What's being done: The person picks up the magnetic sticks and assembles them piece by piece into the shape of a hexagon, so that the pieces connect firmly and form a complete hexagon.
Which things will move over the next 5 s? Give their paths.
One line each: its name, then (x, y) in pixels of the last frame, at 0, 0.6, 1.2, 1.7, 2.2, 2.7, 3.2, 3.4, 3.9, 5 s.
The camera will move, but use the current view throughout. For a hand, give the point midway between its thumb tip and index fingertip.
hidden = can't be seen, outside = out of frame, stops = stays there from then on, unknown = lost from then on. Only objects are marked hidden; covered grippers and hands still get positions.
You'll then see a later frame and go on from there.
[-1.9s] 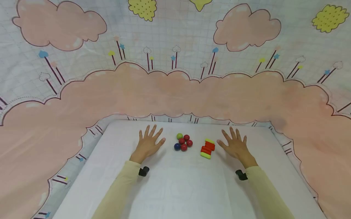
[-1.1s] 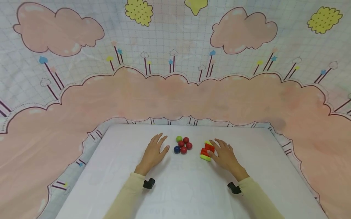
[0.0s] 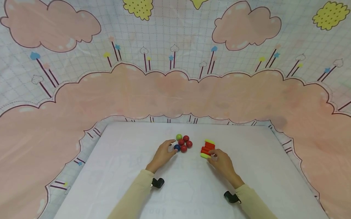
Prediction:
blue magnetic ball: (177, 148) (176, 147) (176, 148) (178, 150) (182, 153) (176, 157) (170, 161) (168, 162) (167, 162) (167, 159)
yellow magnetic stick: (206, 156) (206, 157) (204, 153) (199, 152) (193, 153) (187, 156) (178, 160) (177, 160) (175, 160) (175, 157)
left hand: (173, 145) (175, 148) (174, 149) (177, 150) (180, 152) (181, 156) (176, 160) (175, 160) (173, 160) (173, 157)
right hand: (204, 157) (204, 160) (203, 155) (198, 154) (194, 154) (187, 156) (185, 151) (183, 150) (179, 149) (185, 150)

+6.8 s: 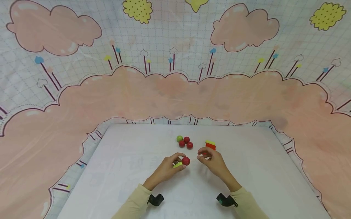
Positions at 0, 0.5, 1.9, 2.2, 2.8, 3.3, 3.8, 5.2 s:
red magnetic ball: (186, 161) (184, 161) (183, 162) (182, 162) (181, 161) (183, 161) (184, 163) (176, 167)
red magnetic stick: (206, 153) (206, 153) (206, 154) (205, 157) (205, 154) (202, 155) (198, 160) (185, 164)
right hand: (194, 155) (204, 154) (204, 157) (204, 158) (204, 156) (200, 156) (196, 160) (186, 157)

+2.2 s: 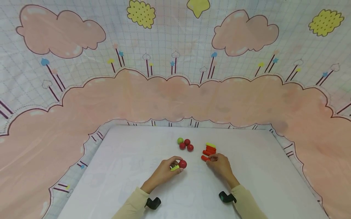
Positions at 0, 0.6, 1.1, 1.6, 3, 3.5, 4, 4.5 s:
red magnetic ball: (183, 164) (182, 163) (184, 163) (185, 165) (177, 169) stops
red magnetic stick: (206, 159) (206, 156) (202, 158) (198, 162) (185, 166) stops
right hand: (205, 160) (204, 158) (201, 158) (196, 162) (187, 159) (190, 148) (188, 145) (186, 147)

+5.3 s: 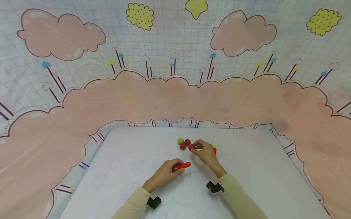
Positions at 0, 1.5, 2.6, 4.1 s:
red magnetic stick: (185, 165) (186, 166) (179, 170) hidden
red magnetic ball: (191, 147) (195, 162) (186, 167) hidden
right hand: (188, 147) (191, 162) (196, 160) (207, 157)

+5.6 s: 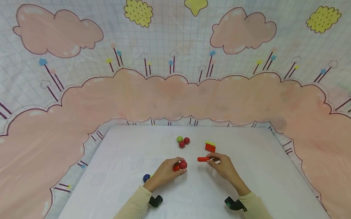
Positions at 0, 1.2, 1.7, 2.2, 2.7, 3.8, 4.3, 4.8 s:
blue magnetic ball: (146, 178) (146, 178) (143, 183) (140, 186) stops
red magnetic stick: (203, 159) (192, 163) (187, 165) stops
right hand: (203, 159) (192, 162) (187, 164) (188, 159) (188, 148) (184, 138) stops

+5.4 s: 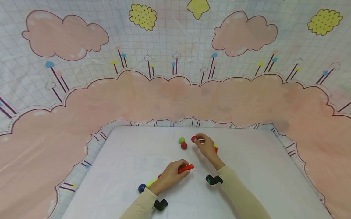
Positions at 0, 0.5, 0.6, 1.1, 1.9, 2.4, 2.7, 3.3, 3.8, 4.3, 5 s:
blue magnetic ball: (142, 188) (142, 189) (142, 189) (142, 189) (143, 189) (138, 191) stops
red magnetic ball: (194, 139) (197, 145) (197, 146) (199, 155) (196, 162) (193, 165) stops
right hand: (191, 137) (195, 143) (195, 144) (196, 154) (193, 161) (192, 164) (200, 158) (210, 153) stops

